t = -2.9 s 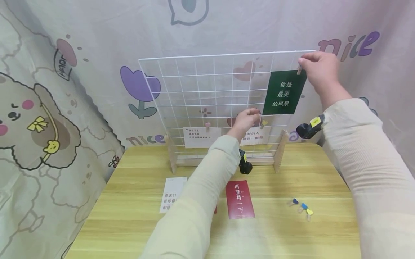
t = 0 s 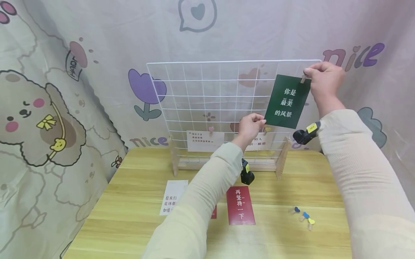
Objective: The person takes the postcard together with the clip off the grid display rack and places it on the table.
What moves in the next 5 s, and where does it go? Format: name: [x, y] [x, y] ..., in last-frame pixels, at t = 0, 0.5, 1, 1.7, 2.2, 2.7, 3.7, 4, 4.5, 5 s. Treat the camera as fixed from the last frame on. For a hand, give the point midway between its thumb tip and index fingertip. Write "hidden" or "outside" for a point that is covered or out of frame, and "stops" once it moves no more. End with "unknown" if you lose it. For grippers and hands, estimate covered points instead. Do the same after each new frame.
green postcard: [287, 101] [289, 99] [288, 111] [282, 128] [277, 142] [274, 156] [271, 182] [271, 187] [269, 194] [270, 200]
dark blue heart clip: [304, 76] [306, 70] [310, 78] [308, 97] [311, 112] [308, 137] [310, 181] [308, 192] [301, 209] [302, 221]
left hand: [263, 120] [264, 119] [261, 128] [257, 144] [254, 158] [253, 171] [253, 198] [252, 202] [251, 209] [253, 216]
right hand: [303, 66] [306, 58] [309, 68] [310, 86] [314, 104] [310, 131] [312, 178] [308, 189] [301, 205] [299, 220]

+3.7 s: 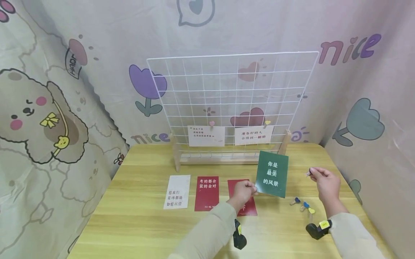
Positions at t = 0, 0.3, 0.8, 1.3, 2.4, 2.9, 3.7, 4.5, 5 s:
green postcard: [272, 174] [271, 178] [268, 181] [269, 187] [271, 185] [271, 184] [264, 193] stops
dark blue heart clip: [309, 173] [308, 184] [301, 200] [302, 212] [301, 217] [300, 218] [300, 219] [300, 219] hidden
left hand: [254, 190] [253, 194] [252, 201] [254, 207] [258, 210] [260, 211] [257, 207] [241, 193] [223, 190]
right hand: [311, 170] [308, 181] [301, 197] [299, 210] [302, 219] [303, 219] [306, 219] [288, 197] [271, 187]

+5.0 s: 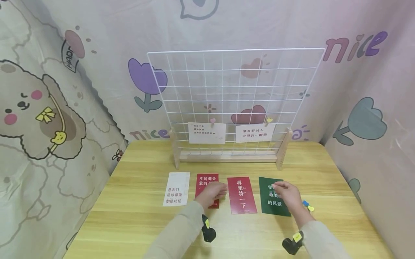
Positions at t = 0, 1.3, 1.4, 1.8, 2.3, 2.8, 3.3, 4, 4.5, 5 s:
left hand: [223, 188] [192, 168] [191, 167] [185, 159] [180, 149] [181, 146] [184, 144] stops
right hand: [271, 185] [243, 150] [241, 147] [232, 137] [218, 127] [210, 119] stops

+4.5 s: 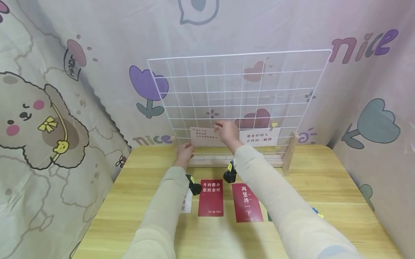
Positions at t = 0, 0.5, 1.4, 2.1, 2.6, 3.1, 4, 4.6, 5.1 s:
white postcard with three lines of small text: [209, 137] [208, 137] [208, 138] [208, 141] [208, 149] [208, 157] [202, 171] [200, 181] [198, 190]
pink heart clip: [217, 127] [216, 128] [219, 126] [221, 128] [223, 132] [226, 135] [234, 147] [241, 159] [248, 170]
left hand: [189, 144] [188, 146] [188, 149] [186, 151] [185, 158] [184, 164] [178, 181] [176, 193] [174, 201]
right hand: [210, 123] [210, 124] [214, 123] [216, 126] [219, 130] [222, 133] [231, 146] [238, 157] [246, 169]

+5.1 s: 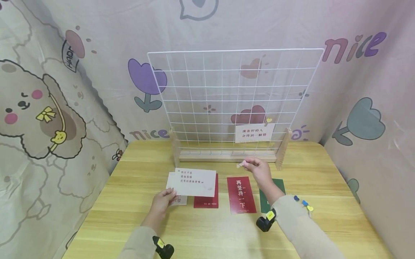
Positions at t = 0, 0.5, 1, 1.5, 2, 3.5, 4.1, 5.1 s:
white postcard with three lines of small text: [195, 183] [193, 192] [192, 201] [191, 210] [191, 216] hidden [190, 224] [196, 223]
pink heart clip: [243, 164] [250, 175] [260, 186] [270, 197] [277, 210] [286, 222] [287, 226] [287, 226]
left hand: [171, 194] [169, 205] [168, 214] [167, 224] [166, 231] unknown
right hand: [241, 163] [249, 174] [258, 185] [270, 198] [276, 211] [286, 224] [289, 227] [293, 224]

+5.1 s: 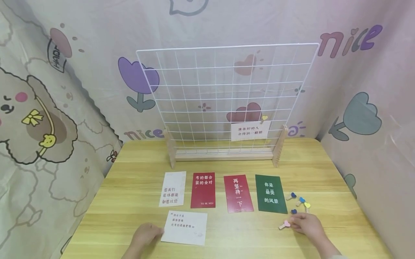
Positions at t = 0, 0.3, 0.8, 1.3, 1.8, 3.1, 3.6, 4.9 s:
left hand: [153, 237] [159, 225] [173, 209] [188, 195] [195, 184] [214, 158] [223, 151] [229, 138]
right hand: [290, 221] [291, 214] [286, 194] [284, 180] [279, 165] [270, 136] [268, 124] [263, 115]

